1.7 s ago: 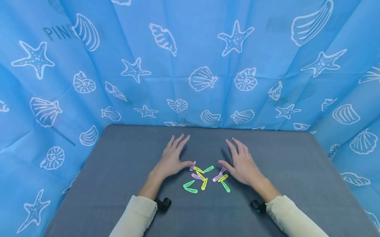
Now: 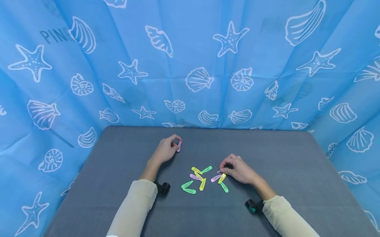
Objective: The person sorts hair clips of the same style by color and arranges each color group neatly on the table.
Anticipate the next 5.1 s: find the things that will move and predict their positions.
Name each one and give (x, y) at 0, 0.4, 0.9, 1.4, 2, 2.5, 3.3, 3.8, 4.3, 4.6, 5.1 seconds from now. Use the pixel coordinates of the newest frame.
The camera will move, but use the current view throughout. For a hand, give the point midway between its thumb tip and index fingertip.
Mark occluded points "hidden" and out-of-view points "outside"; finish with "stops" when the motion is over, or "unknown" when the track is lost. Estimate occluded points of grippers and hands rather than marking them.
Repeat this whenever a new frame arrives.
pink hair clip: (179, 146) (178, 140) stops
pink hair clip: (220, 170) (221, 169) (222, 167) (216, 157) (196, 144) (188, 140) stops
left hand: (184, 143) (182, 139) (181, 136) (182, 139) stops
right hand: (225, 171) (225, 169) (225, 166) (219, 154) (199, 139) (191, 136) (192, 132) (195, 154) (195, 172) (194, 175) (195, 176)

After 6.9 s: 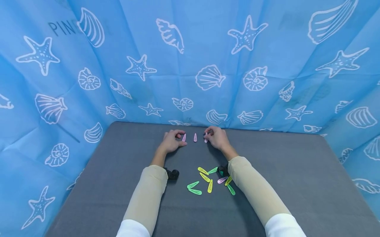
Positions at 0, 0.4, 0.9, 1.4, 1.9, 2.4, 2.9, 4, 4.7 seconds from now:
pink hair clip: (222, 180) (222, 180) (222, 180) (222, 180) (222, 180) (222, 180) (223, 170) (220, 142) (216, 138)
right hand: (209, 135) (208, 134) (209, 136) (211, 156) (220, 171) (226, 181) (224, 173) (223, 138) (220, 134)

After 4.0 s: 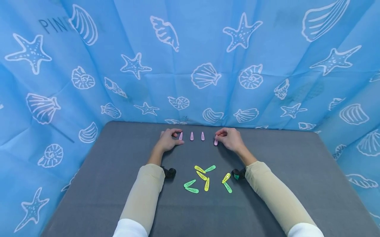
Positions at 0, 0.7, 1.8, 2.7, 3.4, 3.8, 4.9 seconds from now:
green hair clip: (190, 184) (190, 184) (190, 184) (192, 182) (191, 178) (179, 154) (179, 149)
left hand: (186, 136) (186, 136) (188, 140) (194, 180) (193, 179) (183, 154) (183, 149)
right hand: (219, 137) (216, 132) (216, 145) (214, 168) (216, 169) (217, 169) (219, 167)

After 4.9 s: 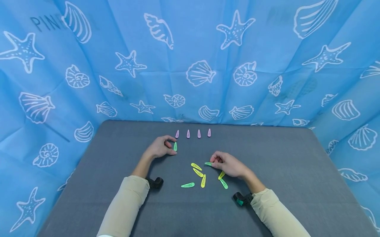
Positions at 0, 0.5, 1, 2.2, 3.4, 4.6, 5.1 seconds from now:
green hair clip: (209, 164) (211, 162) (198, 153) (188, 148) stops
green hair clip: (188, 185) (188, 185) (188, 185) (188, 185) (188, 185) (194, 168) (203, 149)
right hand: (215, 164) (213, 162) (202, 150) (192, 142) (183, 183) (196, 167) (206, 146)

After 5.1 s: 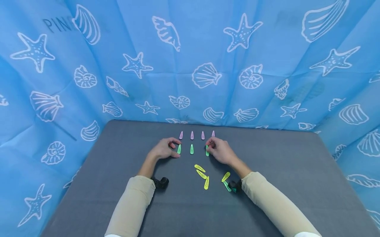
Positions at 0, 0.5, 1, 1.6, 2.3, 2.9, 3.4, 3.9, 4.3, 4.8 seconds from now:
green hair clip: (227, 187) (227, 187) (227, 187) (227, 187) (227, 187) (227, 185) (218, 186) (221, 162) (217, 154) (214, 149)
right hand: (210, 148) (207, 145) (207, 144) (210, 156) (223, 178) (228, 187) (224, 188) (224, 159) (221, 151) (217, 146)

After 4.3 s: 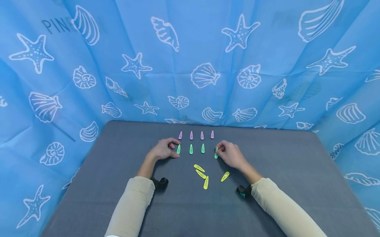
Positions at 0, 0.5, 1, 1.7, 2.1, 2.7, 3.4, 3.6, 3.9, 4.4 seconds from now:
yellow hair clip: (199, 168) (199, 168) (199, 168) (199, 168) (199, 168) (199, 168) (201, 169) (200, 169) (194, 166) (179, 169)
left hand: (183, 150) (183, 149) (183, 149) (184, 148) (195, 154) (204, 165) (202, 170) (201, 168) (198, 165) (185, 168)
right hand: (220, 151) (216, 145) (216, 145) (221, 146) (220, 162) (222, 177) (225, 179) (225, 179) (227, 177) (229, 179)

